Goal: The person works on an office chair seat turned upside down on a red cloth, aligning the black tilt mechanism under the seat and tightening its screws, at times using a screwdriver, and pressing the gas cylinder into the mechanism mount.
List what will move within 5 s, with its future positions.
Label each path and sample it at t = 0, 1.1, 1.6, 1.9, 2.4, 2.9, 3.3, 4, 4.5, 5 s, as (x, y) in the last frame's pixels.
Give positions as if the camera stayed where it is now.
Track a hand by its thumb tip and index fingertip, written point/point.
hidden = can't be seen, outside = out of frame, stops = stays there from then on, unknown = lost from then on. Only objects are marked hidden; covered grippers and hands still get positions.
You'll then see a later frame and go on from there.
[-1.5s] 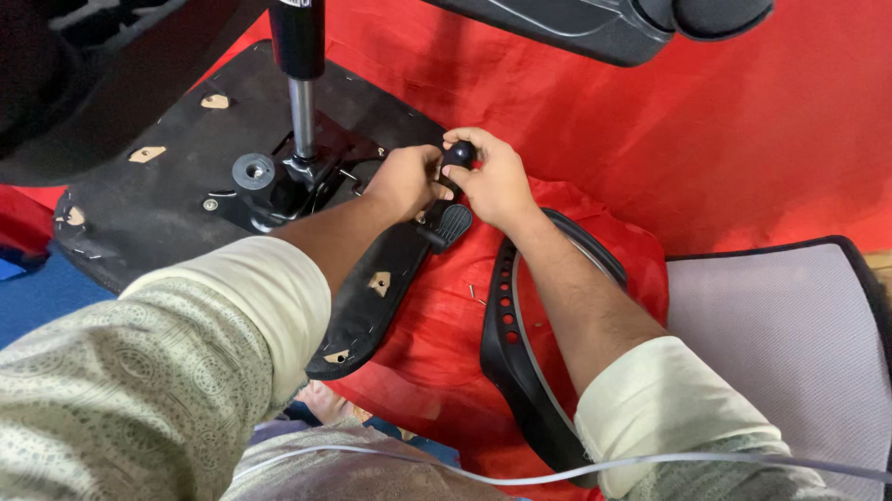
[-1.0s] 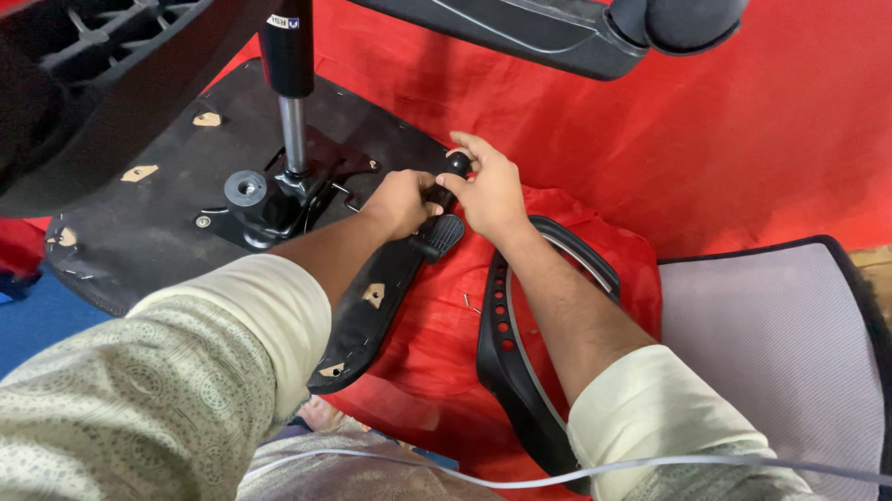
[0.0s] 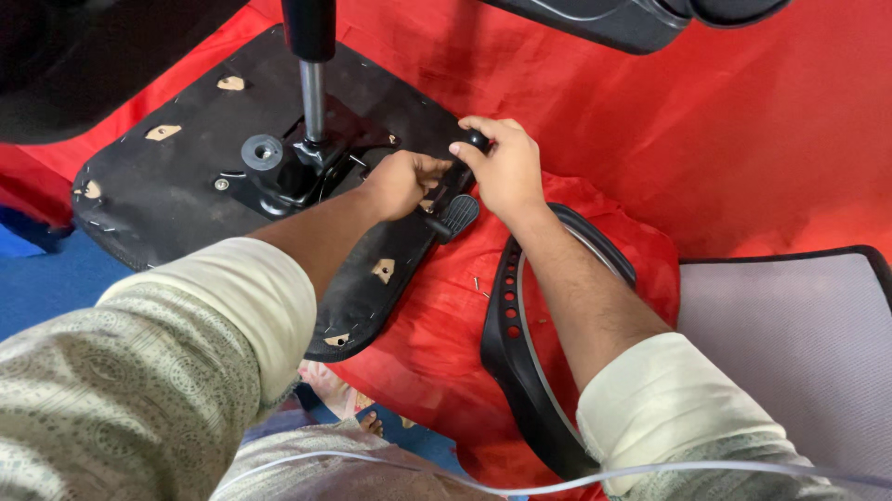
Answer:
left hand: (427, 185)/(450, 170) (428, 204)/(453, 165) (447, 174)/(454, 166) (449, 185)/(445, 168) (456, 188)/(455, 171) stops

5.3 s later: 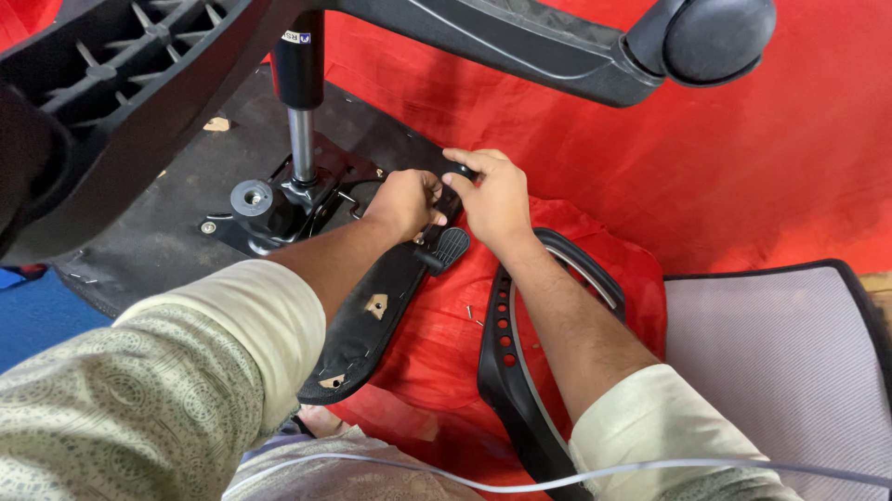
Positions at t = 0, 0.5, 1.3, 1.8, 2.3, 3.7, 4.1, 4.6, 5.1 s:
left hand: (440, 221)/(433, 205) (441, 218)/(433, 205) (440, 218)/(438, 202) (442, 213)/(443, 198) (444, 214)/(445, 195) (440, 219)/(436, 208) (444, 218)/(441, 206) (398, 246)/(415, 203) (395, 266)/(418, 219)

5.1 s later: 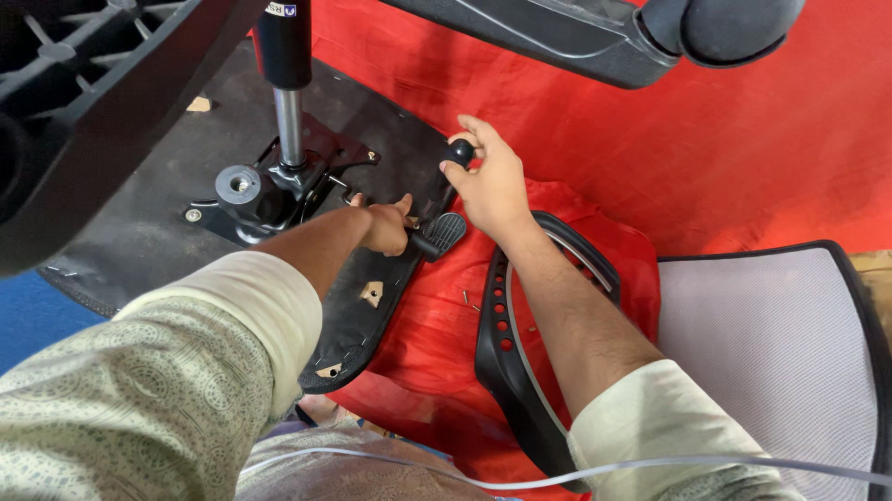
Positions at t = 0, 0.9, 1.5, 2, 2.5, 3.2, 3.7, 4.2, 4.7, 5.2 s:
right hand: (445, 166)/(453, 124) (443, 157)/(450, 136) (450, 159)/(462, 130) (456, 170)/(458, 135) (454, 165)/(464, 127) (448, 172)/(453, 135) (433, 166)/(444, 137) (438, 162)/(445, 145) (438, 160)/(441, 135) (446, 162)/(445, 130)

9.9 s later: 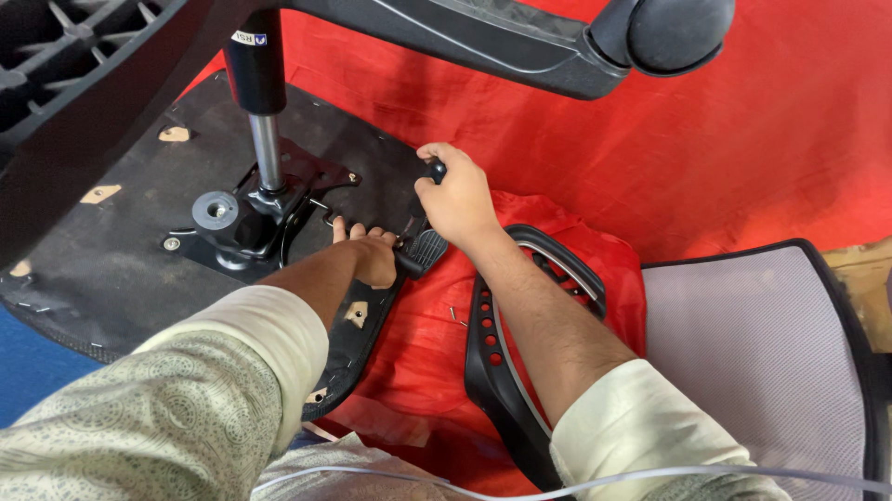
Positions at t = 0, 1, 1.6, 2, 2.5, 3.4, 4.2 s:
right hand: (422, 178)/(422, 147) (416, 187)/(421, 160) (412, 191)/(422, 164) (405, 182)/(417, 174) (417, 182)/(429, 168) (434, 190)/(442, 161) (417, 190)/(431, 169)

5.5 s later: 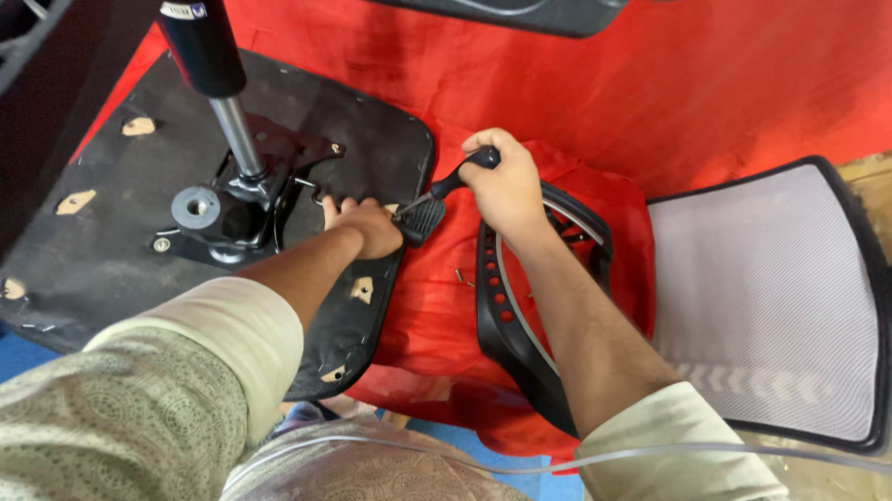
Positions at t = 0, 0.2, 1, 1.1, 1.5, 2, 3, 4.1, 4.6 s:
black-handled screwdriver: (446, 184) (452, 188) (457, 190) (462, 186) (514, 218) (521, 264) (501, 262) (347, 217) (307, 217)
small metal screw: (397, 216) (402, 210) (421, 184) (423, 181) (434, 167) (455, 257) hidden hidden hidden
left hand: (397, 230)/(390, 219) (398, 219)/(394, 215) (389, 208)/(389, 202) (392, 198)/(389, 186) (443, 171)/(437, 166) (458, 272)/(461, 265) (450, 280)/(451, 272) (285, 289)/(285, 266) (265, 284)/(283, 252)
right hand: (466, 171)/(467, 152) (469, 176)/(472, 156) (482, 178)/(491, 158) (503, 173)/(518, 157) (580, 199)/(559, 203) (568, 235)/(553, 241) (547, 225)/(535, 232) (351, 184)/(367, 156) (300, 202)/(325, 183)

